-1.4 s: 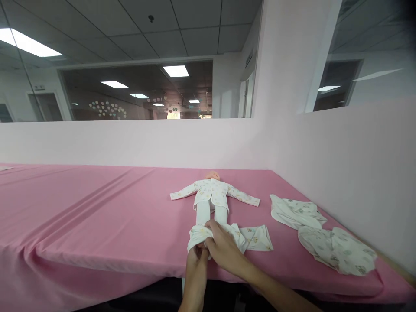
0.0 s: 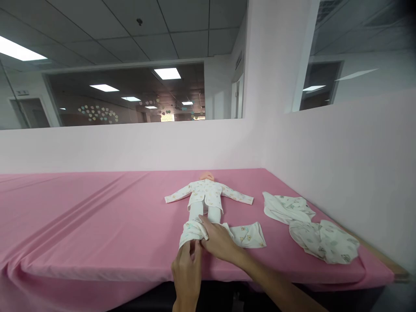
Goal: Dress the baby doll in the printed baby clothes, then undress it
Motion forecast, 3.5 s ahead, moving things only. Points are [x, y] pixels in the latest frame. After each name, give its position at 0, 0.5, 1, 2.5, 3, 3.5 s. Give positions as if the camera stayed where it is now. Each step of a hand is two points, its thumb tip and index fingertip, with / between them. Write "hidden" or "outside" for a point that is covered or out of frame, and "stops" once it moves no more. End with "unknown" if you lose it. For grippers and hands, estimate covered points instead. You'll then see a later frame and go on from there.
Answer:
white printed baby pants: [224, 232] [226, 233] [225, 234] [214, 228] [219, 230] [218, 227]
left hand: [198, 244]/[197, 242] [194, 247]/[191, 241] [193, 245]/[185, 236] [183, 256]/[186, 251] [204, 222]/[201, 213] [220, 202]/[211, 204]
right hand: [206, 240]/[198, 218] [205, 236]/[202, 230] [203, 243]/[199, 218] [250, 233]/[252, 239] [250, 241]/[260, 247] [242, 232]/[239, 229]

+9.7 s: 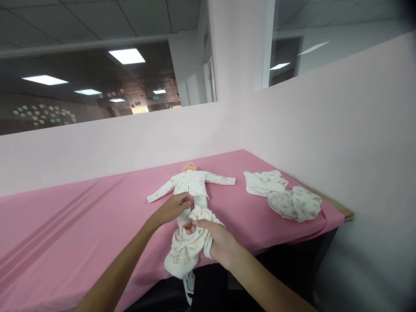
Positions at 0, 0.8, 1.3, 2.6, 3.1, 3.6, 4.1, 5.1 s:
white printed baby pants: hidden [194, 245] [197, 242] [202, 232] [199, 232] [200, 236] [198, 234] [201, 229]
left hand: [191, 203]/[195, 207] [200, 206]/[209, 207] [200, 199]/[206, 198] [207, 213]/[214, 212] [217, 235]/[214, 209] [207, 217]/[213, 219] [208, 213]/[210, 206] [202, 242]/[203, 213]

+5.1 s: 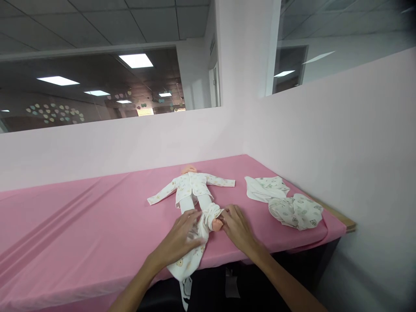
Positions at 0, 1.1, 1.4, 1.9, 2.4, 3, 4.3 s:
left hand: [201, 244]/[203, 215] [185, 253]/[190, 226] [191, 246]/[192, 227] [189, 236]/[189, 223] [194, 238]/[188, 218] [183, 230]/[181, 231] [187, 211]/[180, 217]
right hand: [225, 220]/[221, 221] [205, 243]/[194, 226] [203, 237]/[196, 228] [199, 241]/[188, 216] [198, 244]/[190, 209] [205, 216]/[205, 214] [215, 216]/[213, 215]

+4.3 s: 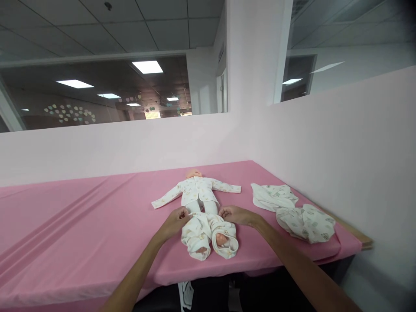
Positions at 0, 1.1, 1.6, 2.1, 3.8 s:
white printed baby pants: [209, 231] [208, 229] [208, 223] [209, 219] [202, 221]
left hand: [194, 215]/[187, 221] [189, 183]/[194, 186] [189, 177]/[198, 180] [189, 181]/[195, 183] [182, 179]/[184, 177]
right hand: [222, 222]/[219, 221] [227, 221]/[217, 216] [220, 215]/[220, 213] [224, 212]/[220, 210] [209, 198]/[211, 204]

